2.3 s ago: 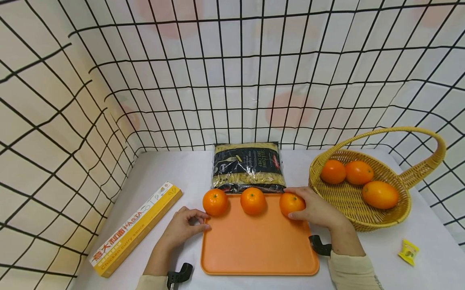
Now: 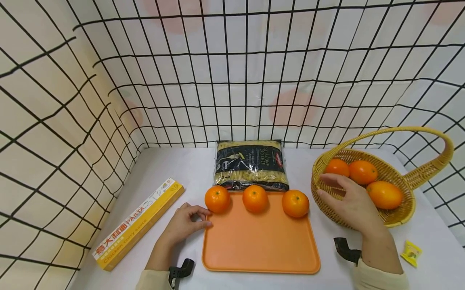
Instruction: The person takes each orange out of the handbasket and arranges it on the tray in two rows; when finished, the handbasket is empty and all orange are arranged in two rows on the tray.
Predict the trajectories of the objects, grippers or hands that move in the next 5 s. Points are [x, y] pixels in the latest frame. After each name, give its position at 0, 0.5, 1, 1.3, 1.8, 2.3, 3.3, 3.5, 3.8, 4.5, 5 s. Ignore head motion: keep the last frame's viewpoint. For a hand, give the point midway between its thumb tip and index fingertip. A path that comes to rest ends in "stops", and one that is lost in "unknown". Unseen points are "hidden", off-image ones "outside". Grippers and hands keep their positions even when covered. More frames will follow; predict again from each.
orange: [386, 195] [386, 195] [383, 195] [383, 194] [381, 193] [379, 194] [376, 194] [374, 195] [373, 195] [372, 193] [366, 192]
right hand: [321, 183] [350, 190] [376, 193] [382, 192] [377, 188] [373, 193] [369, 195] [367, 196] [367, 195] [365, 191] [360, 192]

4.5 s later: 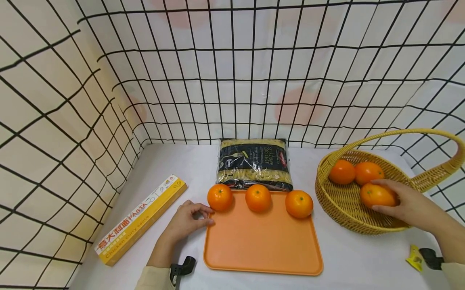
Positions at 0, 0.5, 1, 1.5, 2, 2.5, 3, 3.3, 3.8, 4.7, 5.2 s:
orange: [379, 196] [372, 195] [356, 199] [329, 210] [299, 220] [274, 230] [255, 238] [246, 240] [226, 248] [220, 250] [217, 251]
right hand: [371, 194] [366, 194] [354, 200] [326, 211] [299, 220] [275, 228] [256, 235] [247, 238] [228, 246] [220, 247] [217, 250]

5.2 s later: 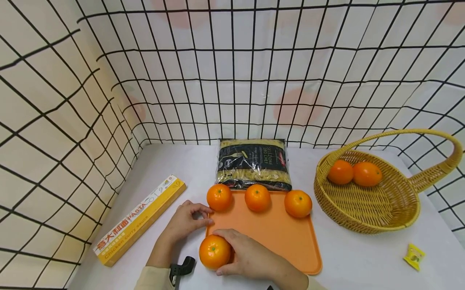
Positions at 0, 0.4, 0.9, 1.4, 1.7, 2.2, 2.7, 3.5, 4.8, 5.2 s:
right hand: [217, 250] [217, 249] [222, 241] [252, 211] [280, 199] [326, 189] [365, 181] [375, 172] [369, 169] [368, 169]

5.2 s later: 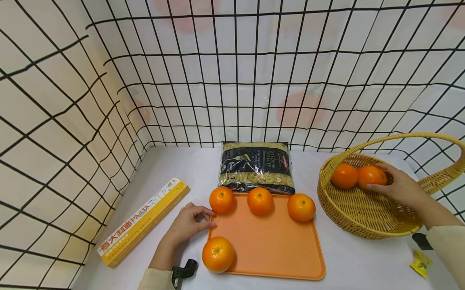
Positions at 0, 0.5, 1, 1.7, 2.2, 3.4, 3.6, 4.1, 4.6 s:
orange: [372, 178] [373, 178] [377, 177] [378, 179] [368, 186] [302, 235] [292, 242] [276, 248] [265, 255]
right hand: [373, 173] [374, 173] [380, 172] [378, 176] [366, 184] [300, 235] [290, 242] [275, 247] [265, 253]

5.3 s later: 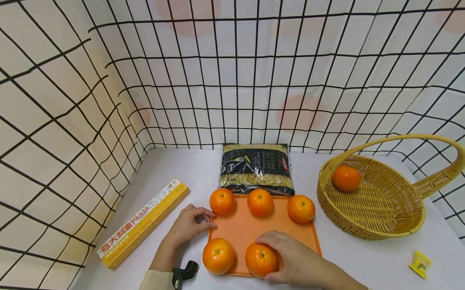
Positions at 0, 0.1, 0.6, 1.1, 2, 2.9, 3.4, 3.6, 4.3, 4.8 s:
orange: [346, 179] [346, 179] [346, 179] [346, 179] [346, 179] [346, 178] [346, 178] [346, 178] [349, 180] [358, 176]
right hand: [261, 259] [261, 259] [264, 253] [290, 221] [352, 179] [354, 175] unknown

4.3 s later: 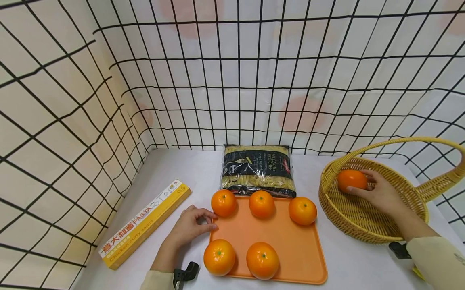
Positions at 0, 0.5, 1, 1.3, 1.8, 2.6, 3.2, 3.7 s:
orange: [352, 182] [361, 178] [367, 188] [366, 197] [349, 212] [315, 239] [310, 257] hidden
right hand: [357, 179] [365, 174] [367, 184] [368, 191] [350, 207] [310, 236] [303, 251] unknown

